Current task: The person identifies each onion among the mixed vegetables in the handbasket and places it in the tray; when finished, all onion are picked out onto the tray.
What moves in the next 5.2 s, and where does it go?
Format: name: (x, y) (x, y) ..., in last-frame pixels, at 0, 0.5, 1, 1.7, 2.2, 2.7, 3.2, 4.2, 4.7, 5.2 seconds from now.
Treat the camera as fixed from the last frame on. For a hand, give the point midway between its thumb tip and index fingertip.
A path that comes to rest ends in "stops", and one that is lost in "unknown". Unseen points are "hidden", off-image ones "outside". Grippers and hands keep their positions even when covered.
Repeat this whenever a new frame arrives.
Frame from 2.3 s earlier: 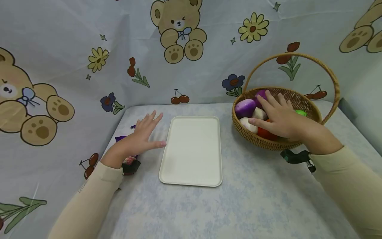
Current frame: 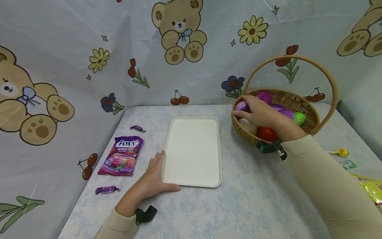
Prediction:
light purple onion: (243, 108) (244, 109) (246, 106) (241, 105) (223, 125) (212, 152) (210, 168) (213, 171) stops
right hand: (240, 105) (243, 105) (246, 101) (242, 101) (224, 122) (212, 152) (208, 168) (211, 166) (216, 157) (244, 121)

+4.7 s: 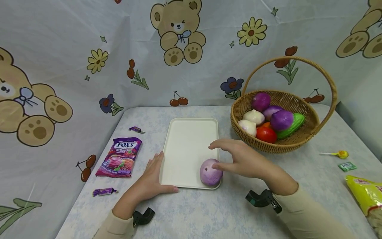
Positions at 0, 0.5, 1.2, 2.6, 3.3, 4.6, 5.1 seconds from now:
dark violet onion: (282, 120) (282, 120) (282, 120) (281, 119) (266, 112) (211, 147) (212, 150)
right hand: (215, 158) (243, 122) (280, 95) (279, 116) (263, 108) (208, 145) (208, 146)

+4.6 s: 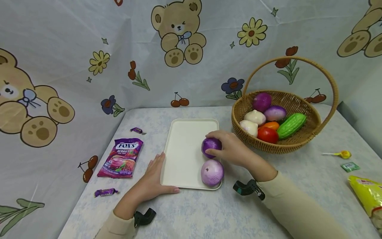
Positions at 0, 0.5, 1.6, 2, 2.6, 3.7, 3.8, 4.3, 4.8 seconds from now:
right hand: (209, 145) (209, 146) (211, 143) (211, 138) (245, 106) (247, 115) (247, 116) (246, 122) (246, 123)

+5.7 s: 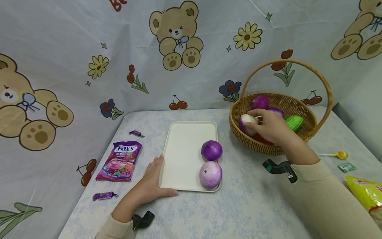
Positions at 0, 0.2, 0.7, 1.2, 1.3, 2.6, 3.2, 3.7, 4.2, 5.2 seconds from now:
white onion with purple base: (248, 124) (249, 122) (249, 115) (229, 113) (224, 114) (208, 132) (203, 133) stops
right hand: (249, 119) (250, 117) (250, 111) (230, 110) (224, 111) (207, 129) (208, 132) (208, 131) (210, 122) (258, 86)

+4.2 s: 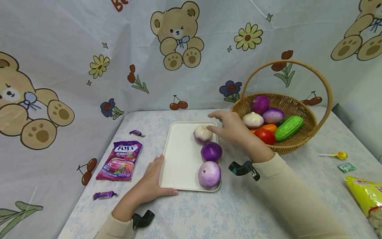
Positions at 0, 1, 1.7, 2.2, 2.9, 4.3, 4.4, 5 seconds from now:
magenta onion: (260, 104) (260, 104) (260, 104) (258, 104) (259, 103) (192, 144) (189, 151) (184, 169)
right hand: (211, 122) (259, 87) (258, 91) (257, 96) (260, 102) (191, 145) (187, 152) (180, 169)

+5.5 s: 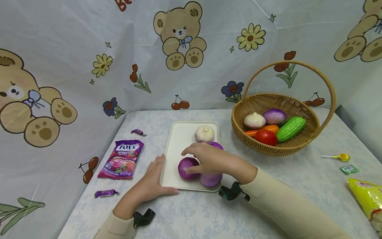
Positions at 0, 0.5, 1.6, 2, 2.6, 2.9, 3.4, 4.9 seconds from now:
white onion with pointed tip: (254, 121) (254, 121) (254, 121) (254, 121) (254, 121) (255, 121) (253, 120) (209, 123)
right hand: (187, 165) (189, 159) (244, 102) (251, 99) (250, 106) (250, 114) (252, 120) (209, 124)

